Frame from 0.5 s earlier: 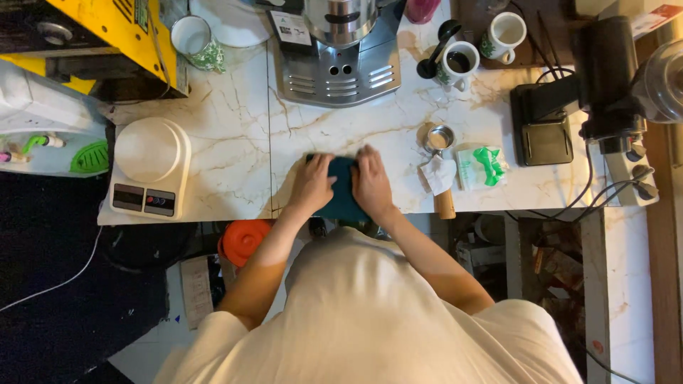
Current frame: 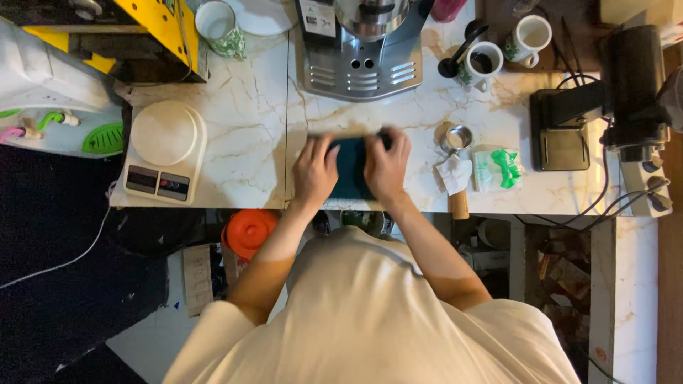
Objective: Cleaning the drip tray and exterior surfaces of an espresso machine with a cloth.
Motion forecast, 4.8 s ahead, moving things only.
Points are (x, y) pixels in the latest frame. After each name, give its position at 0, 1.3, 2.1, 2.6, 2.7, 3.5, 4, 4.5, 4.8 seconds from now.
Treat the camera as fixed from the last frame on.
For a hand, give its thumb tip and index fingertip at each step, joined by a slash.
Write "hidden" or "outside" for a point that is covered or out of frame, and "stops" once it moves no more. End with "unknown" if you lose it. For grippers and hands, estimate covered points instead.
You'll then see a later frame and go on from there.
dark teal cloth: (350, 167) (355, 106) (319, 78) (335, 79) (329, 76) (356, 80) (355, 77) (350, 81) (356, 79)
left hand: (338, 149)/(334, 141) (345, 100)/(338, 90) (301, 105)/(311, 58) (318, 97)/(326, 62) (314, 86)/(320, 57) (336, 96)/(344, 65) (338, 99)/(344, 65) (329, 108)/(327, 94) (328, 115)/(326, 101)
right hand: (365, 146)/(368, 144) (357, 114)/(363, 104) (317, 102)/(314, 62) (330, 103)/(331, 67) (326, 95)/(325, 63) (347, 103)/(356, 57) (350, 98)/(357, 64) (338, 72)/(347, 50) (342, 68)/(351, 43)

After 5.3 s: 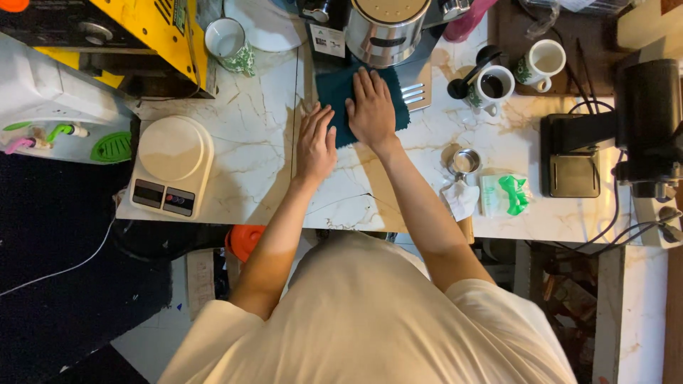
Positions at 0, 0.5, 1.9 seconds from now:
dark teal cloth: (362, 105) (361, 105) (400, 99)
right hand: (348, 98)/(357, 74) (348, 101)/(357, 75) (389, 91)/(409, 69)

